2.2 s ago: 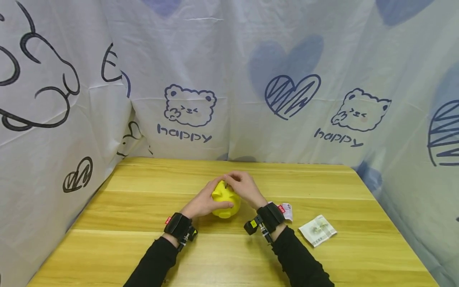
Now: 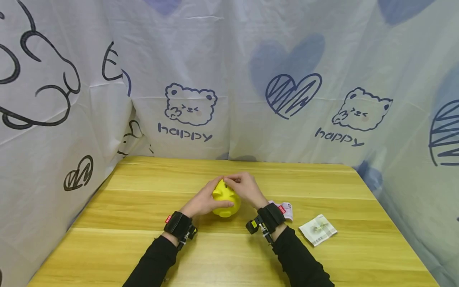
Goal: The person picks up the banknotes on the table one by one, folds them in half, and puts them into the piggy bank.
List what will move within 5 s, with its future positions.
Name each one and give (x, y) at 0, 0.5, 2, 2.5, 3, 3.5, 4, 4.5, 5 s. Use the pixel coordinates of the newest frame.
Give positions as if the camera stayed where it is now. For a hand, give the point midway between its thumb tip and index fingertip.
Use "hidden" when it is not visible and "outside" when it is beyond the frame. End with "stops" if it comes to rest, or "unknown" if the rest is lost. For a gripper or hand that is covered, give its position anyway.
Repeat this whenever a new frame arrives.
left hand: (228, 187) (229, 187) (227, 186) (226, 186) (226, 186) (227, 186) (224, 186) (221, 189) (218, 190)
right hand: (222, 177) (223, 177) (225, 180) (227, 181) (230, 181) (238, 185) (255, 190) (264, 189) (270, 192)

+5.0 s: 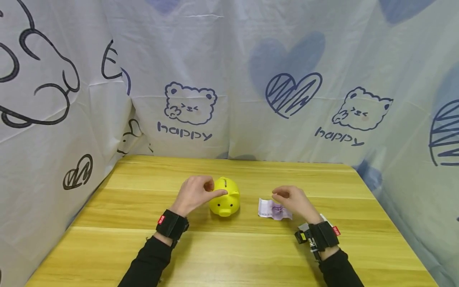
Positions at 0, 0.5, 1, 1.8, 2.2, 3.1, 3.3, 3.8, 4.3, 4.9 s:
left hand: (218, 190) (220, 190) (227, 195) (245, 197) (255, 196) (261, 207) stops
right hand: (269, 192) (271, 193) (273, 197) (272, 200) (273, 200) (275, 201) (274, 200) (275, 200) (277, 198) (276, 196)

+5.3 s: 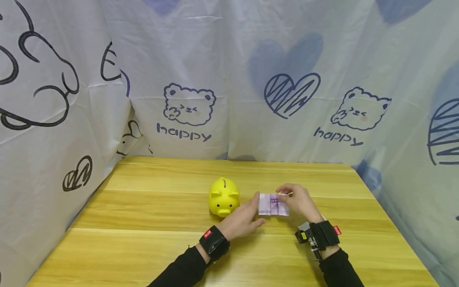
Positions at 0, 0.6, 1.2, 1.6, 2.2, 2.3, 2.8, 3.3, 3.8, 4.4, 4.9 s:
purple banknote: (274, 204) (271, 205) (267, 204) (265, 203) (263, 203) (262, 203) (261, 202) (261, 202) (260, 203) (264, 199) (264, 199)
right hand: (273, 191) (268, 191) (265, 192) (264, 191) (261, 190) (260, 191) (258, 191) (258, 191) (256, 191) (263, 187) (263, 189)

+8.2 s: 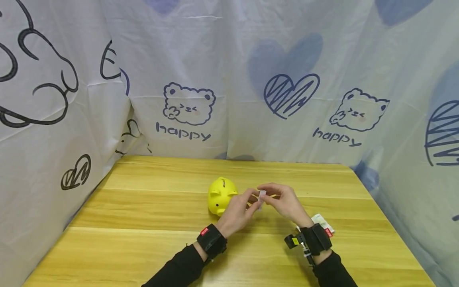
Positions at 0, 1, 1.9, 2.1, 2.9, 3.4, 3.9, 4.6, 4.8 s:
left hand: (258, 196) (257, 198) (258, 199) (259, 202) (257, 199) (256, 198) (255, 198) (246, 195) (242, 192)

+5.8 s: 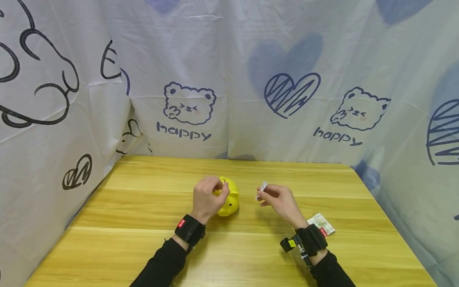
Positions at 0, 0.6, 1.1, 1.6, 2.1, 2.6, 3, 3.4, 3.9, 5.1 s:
purple banknote: (262, 190) (261, 190) (259, 191) (258, 192) (254, 188) (248, 184) (245, 182) (242, 179) (236, 178) (228, 175)
right hand: (255, 190) (254, 191) (252, 192) (250, 192) (247, 188) (241, 185) (238, 183) (235, 180) (231, 179) (224, 177)

